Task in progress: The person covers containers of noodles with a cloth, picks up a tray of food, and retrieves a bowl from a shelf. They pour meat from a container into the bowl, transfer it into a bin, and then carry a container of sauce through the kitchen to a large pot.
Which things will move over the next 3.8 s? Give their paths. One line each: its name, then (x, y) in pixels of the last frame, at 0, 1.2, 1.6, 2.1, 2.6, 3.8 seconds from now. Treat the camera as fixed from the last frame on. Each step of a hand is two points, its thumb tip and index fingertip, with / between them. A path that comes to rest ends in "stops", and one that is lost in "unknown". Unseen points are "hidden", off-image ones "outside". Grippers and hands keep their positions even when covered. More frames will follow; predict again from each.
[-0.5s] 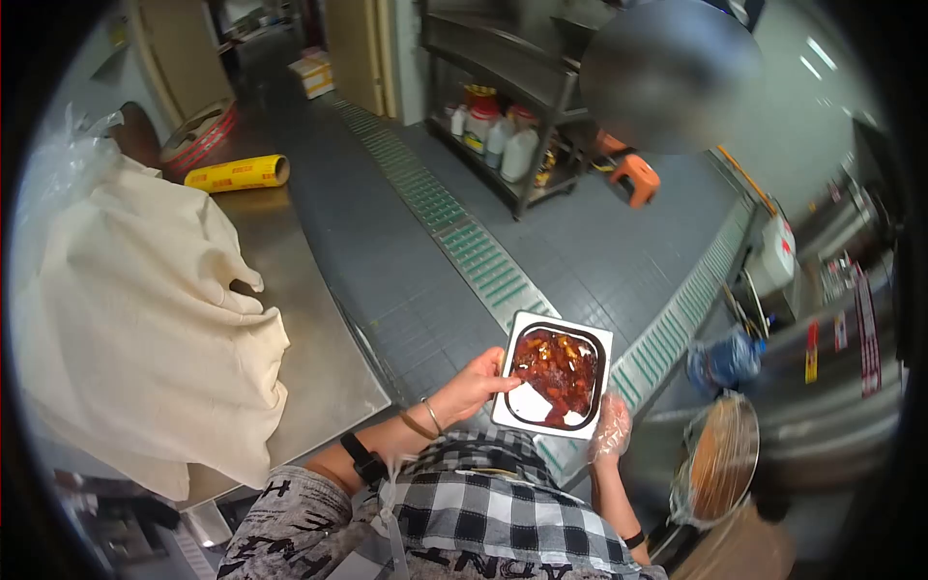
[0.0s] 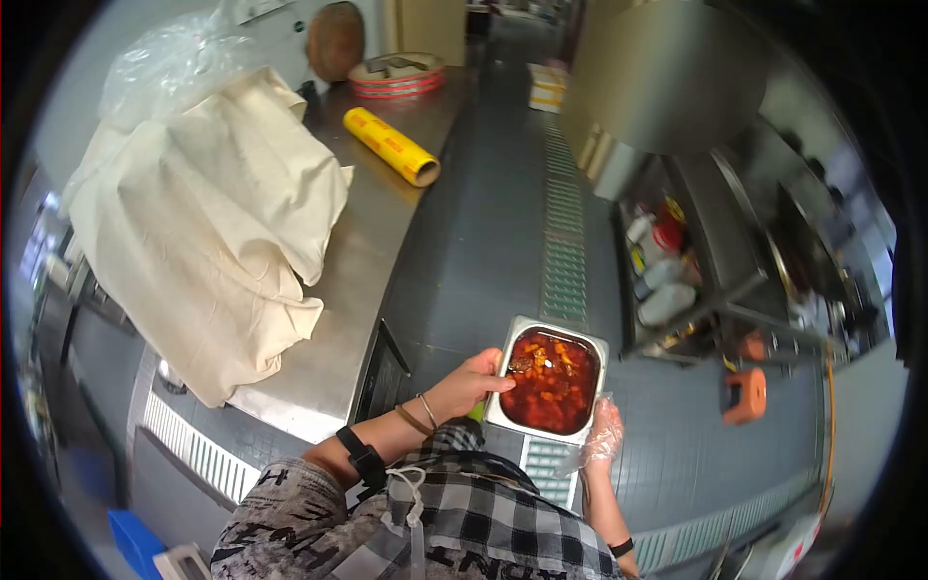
square metal container of red sauce: (548, 381) (543, 96) (534, 71) (527, 57) (514, 45) (470, 35)
left hand: (513, 382)/(515, 366) (530, 95)/(525, 92) (525, 68)/(521, 67) (519, 55)/(516, 53) (508, 42)/(505, 41) (472, 34)/(469, 33)
right hand: (600, 401)/(591, 409) (567, 100)/(566, 107) (554, 76)/(553, 79) (541, 61)/(542, 64) (527, 48)/(527, 52) (472, 56)/(470, 56)

